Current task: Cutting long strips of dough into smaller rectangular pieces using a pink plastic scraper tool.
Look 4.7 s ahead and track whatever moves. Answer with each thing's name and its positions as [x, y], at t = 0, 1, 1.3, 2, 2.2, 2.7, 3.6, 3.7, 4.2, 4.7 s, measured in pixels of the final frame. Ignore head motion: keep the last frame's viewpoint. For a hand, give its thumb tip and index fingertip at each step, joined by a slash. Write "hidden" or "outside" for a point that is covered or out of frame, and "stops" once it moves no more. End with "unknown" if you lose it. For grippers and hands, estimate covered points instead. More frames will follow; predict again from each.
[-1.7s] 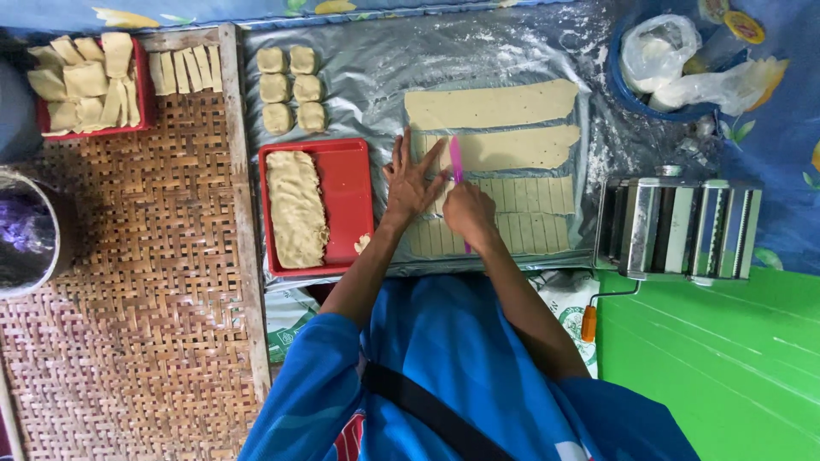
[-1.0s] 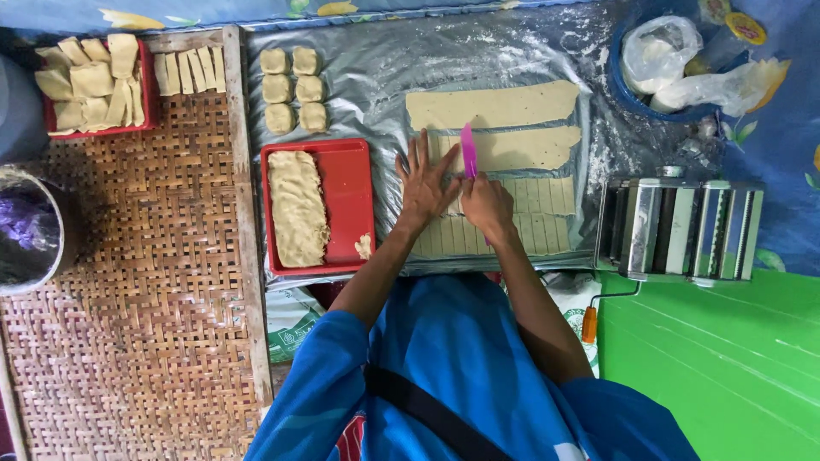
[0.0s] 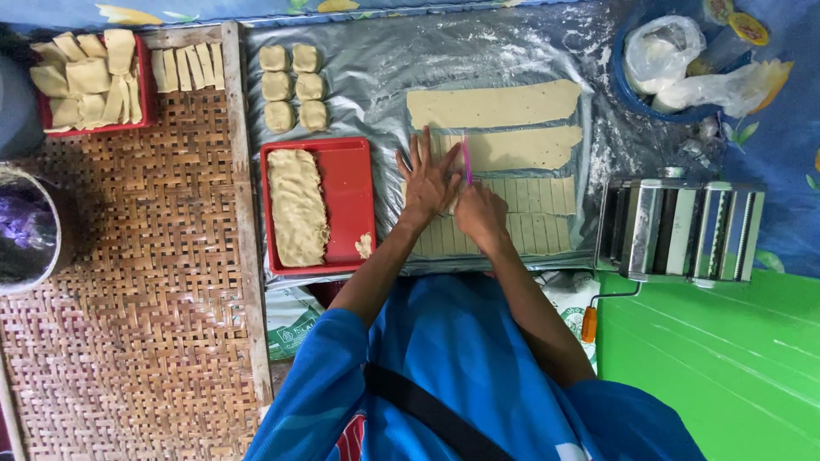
pink plastic scraper knife: [466, 165] [469, 151] [483, 154] [479, 154] [479, 155] [476, 158] [478, 155] [478, 151] [485, 152] [486, 152]
right hand: [459, 197]/[468, 203] [461, 184]/[466, 192] [481, 179]/[485, 187] [481, 178]/[484, 186] [483, 179]/[485, 186] [473, 189]/[481, 190] [473, 180]/[479, 190] [472, 178]/[477, 190] [484, 174]/[491, 185] [477, 177]/[485, 187]

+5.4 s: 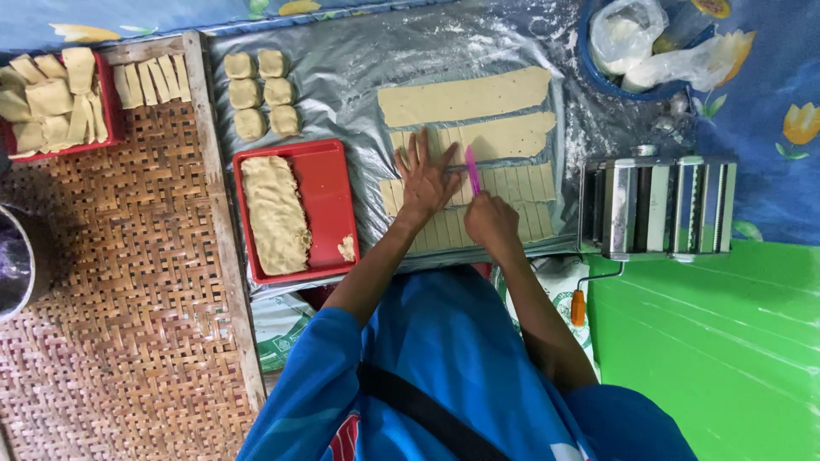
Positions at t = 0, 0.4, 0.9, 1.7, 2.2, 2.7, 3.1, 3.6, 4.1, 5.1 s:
pink plastic scraper knife: [473, 175] [474, 141] [480, 147] [482, 151] [489, 173] [482, 140] [490, 178] [495, 152] [493, 148] [494, 177]
left hand: [458, 176]/[456, 147] [461, 178]/[459, 145] [467, 177]/[467, 146] [469, 173]/[468, 144] [471, 173]/[469, 144] [473, 176]/[471, 150] [471, 176]/[470, 150] [472, 176]/[470, 145] [476, 173]/[474, 137] [477, 168]/[476, 140]
right hand: [475, 204]/[479, 211] [473, 168]/[476, 180] [484, 169]/[488, 177] [484, 180]/[491, 188] [491, 199]/[497, 207] [485, 165]/[491, 174] [494, 199]/[500, 211] [496, 176]/[502, 188] [494, 173]/[499, 184] [495, 203]/[500, 214]

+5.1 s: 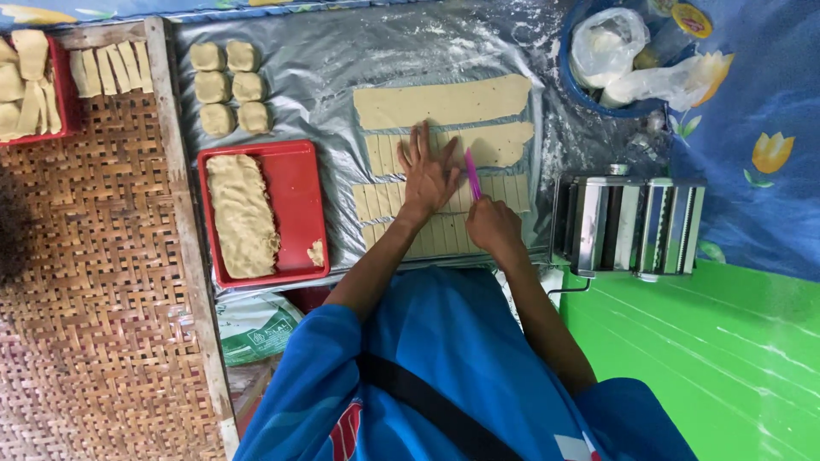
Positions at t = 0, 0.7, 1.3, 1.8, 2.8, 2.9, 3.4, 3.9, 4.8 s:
pink plastic scraper knife: [473, 179] [468, 147] [482, 149] [480, 146] [489, 184] [489, 184] [487, 153] [478, 182] [495, 151]
left hand: [457, 170]/[456, 142] [458, 169]/[456, 142] [469, 169]/[470, 141] [468, 167]/[468, 138] [470, 167]/[471, 138] [469, 165]/[470, 138] [451, 168]/[453, 139] [451, 166]/[450, 138] [483, 171]/[483, 140]
right hand: [473, 205]/[479, 216] [468, 173]/[473, 184] [484, 171]/[488, 180] [483, 174]/[488, 180] [490, 207]/[497, 215] [490, 206]/[497, 217] [485, 179]/[490, 190] [482, 207]/[486, 214] [500, 174]/[501, 183]

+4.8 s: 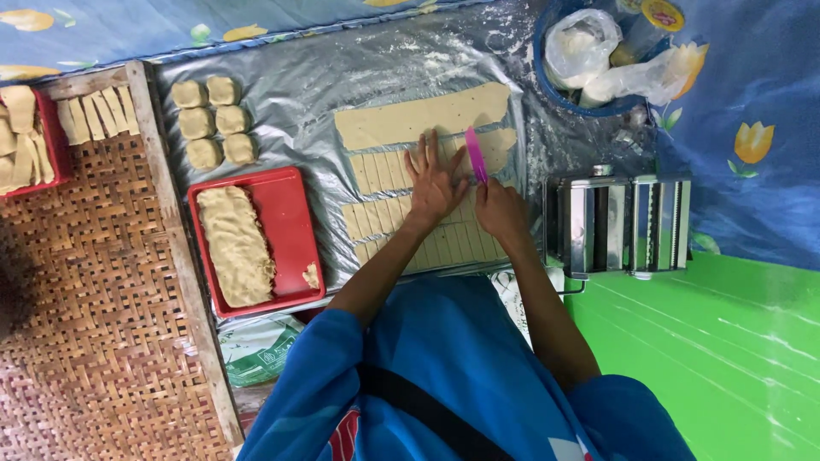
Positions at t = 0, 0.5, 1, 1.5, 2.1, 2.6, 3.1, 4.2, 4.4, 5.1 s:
pink plastic scraper knife: [477, 160] [476, 158] [482, 178] [485, 184] [485, 180] [483, 162] [484, 156] [492, 194] [490, 185] [492, 185]
right hand: [483, 182]/[486, 191] [483, 183]/[485, 189] [487, 202]/[491, 212] [490, 207]/[495, 217] [492, 199]/[494, 209] [487, 180]/[491, 197] [487, 177]/[492, 190] [498, 213]/[500, 222] [496, 208]/[499, 218] [499, 206]/[499, 222]

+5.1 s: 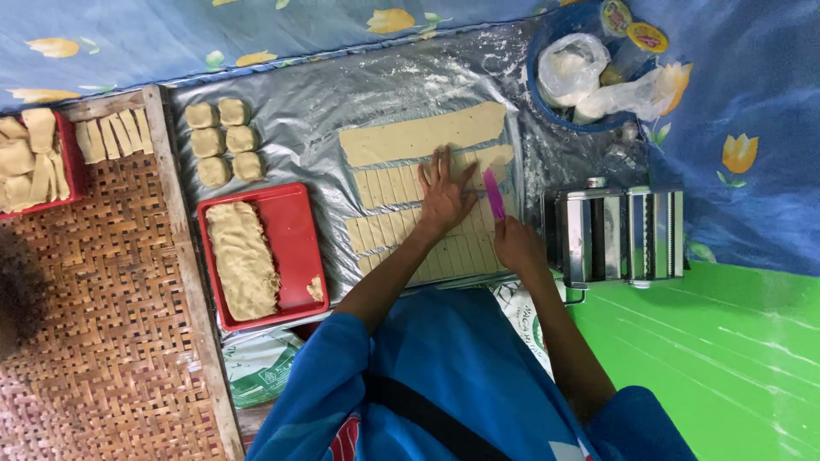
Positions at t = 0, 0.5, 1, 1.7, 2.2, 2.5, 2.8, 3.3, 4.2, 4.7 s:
pink plastic scraper knife: [495, 199] [494, 172] [492, 165] [503, 207] [502, 179] [502, 167] [503, 161] [508, 195] [500, 175] [501, 174]
right hand: [502, 219]/[503, 234] [497, 192]/[502, 206] [493, 187]/[498, 202] [508, 228]/[514, 243] [507, 199]/[507, 213] [501, 188]/[508, 202] [503, 185]/[508, 195] [509, 215]/[514, 229] [501, 202]/[506, 209] [503, 196]/[503, 212]

